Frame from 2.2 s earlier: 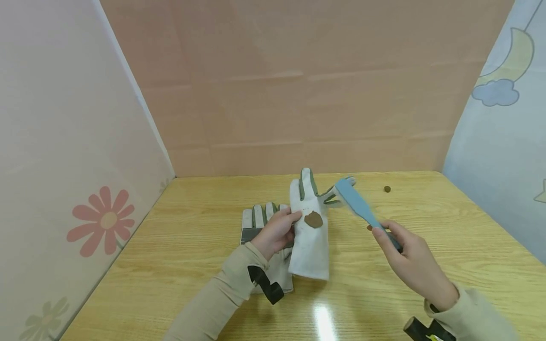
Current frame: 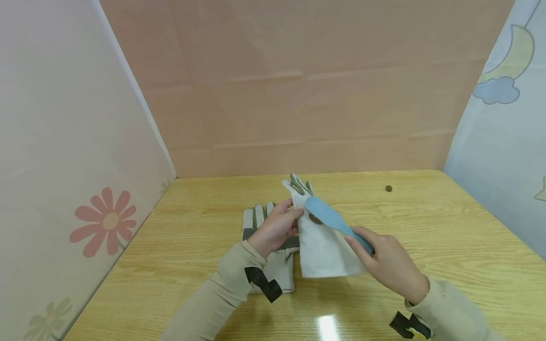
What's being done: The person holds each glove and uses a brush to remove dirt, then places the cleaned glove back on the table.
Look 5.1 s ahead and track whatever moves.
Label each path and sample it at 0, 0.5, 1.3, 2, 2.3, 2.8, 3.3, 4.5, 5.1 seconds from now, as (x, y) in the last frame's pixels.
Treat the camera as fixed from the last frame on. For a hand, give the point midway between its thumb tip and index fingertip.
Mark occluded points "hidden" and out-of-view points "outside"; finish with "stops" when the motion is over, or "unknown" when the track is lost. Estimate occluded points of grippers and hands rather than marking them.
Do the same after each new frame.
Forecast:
light blue brush: (339, 224) (342, 226) (334, 221) (341, 223) (345, 212) (338, 222) (348, 215) (340, 224) (348, 213)
left hand: (308, 204) (304, 202) (302, 199) (299, 198) (302, 199) stops
right hand: (351, 242) (355, 243) (348, 235) (356, 239) (356, 230) (350, 238) (361, 235) (353, 239) (359, 231)

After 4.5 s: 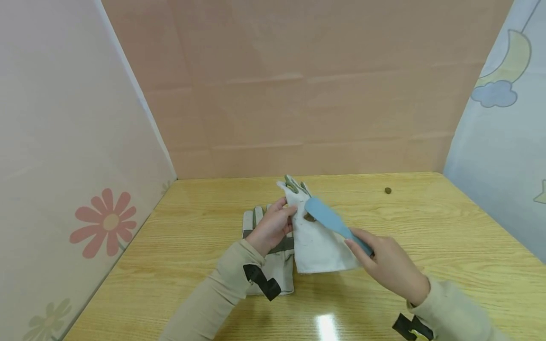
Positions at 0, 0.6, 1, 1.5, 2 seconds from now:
light blue brush: (339, 225) (347, 214) (338, 222) (343, 213) (341, 216)
right hand: (352, 240) (358, 232) (348, 237) (352, 231) (351, 228)

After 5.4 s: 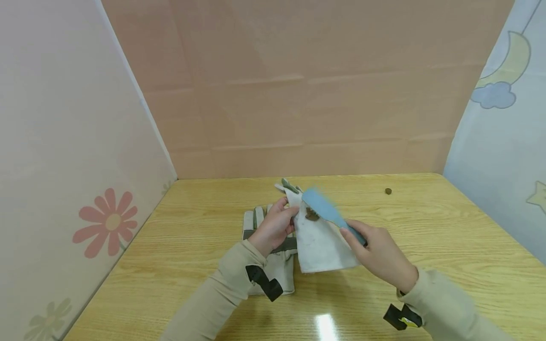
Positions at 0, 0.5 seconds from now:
light blue brush: (334, 216) (332, 227)

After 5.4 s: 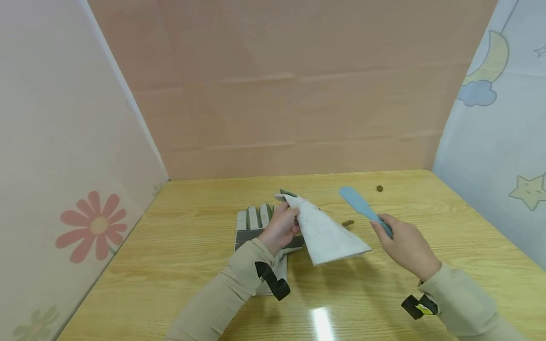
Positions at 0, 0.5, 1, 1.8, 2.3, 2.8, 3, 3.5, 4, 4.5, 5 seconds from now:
white work glove with green finger trim: hidden (328, 236) (344, 224) (358, 252) (351, 252) stops
white work glove with grey band: (253, 236) (253, 236) (253, 236) (253, 236) (253, 236) (253, 236) (262, 251) (264, 249) (271, 240) (288, 238) (289, 237)
light blue brush: hidden (372, 225) (383, 203) (372, 216) (362, 219) (349, 217) (344, 220) (340, 223) (332, 224) (305, 216) (306, 217)
brown clump of dirt: hidden (456, 252) (481, 261) stops

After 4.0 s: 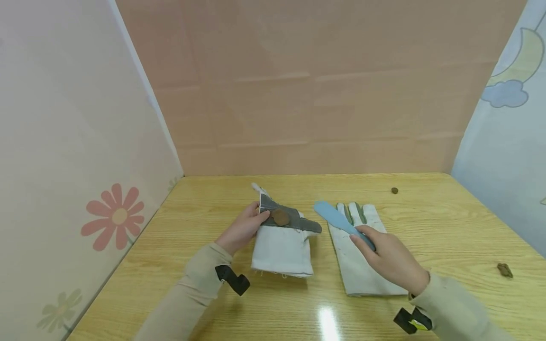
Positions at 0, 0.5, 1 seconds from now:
white work glove with grey band: (282, 237) (300, 236) (301, 234)
light blue brush: (345, 224) (317, 215) (319, 216)
left hand: (273, 209) (292, 204) (290, 202)
right hand: (357, 240) (330, 231) (330, 233)

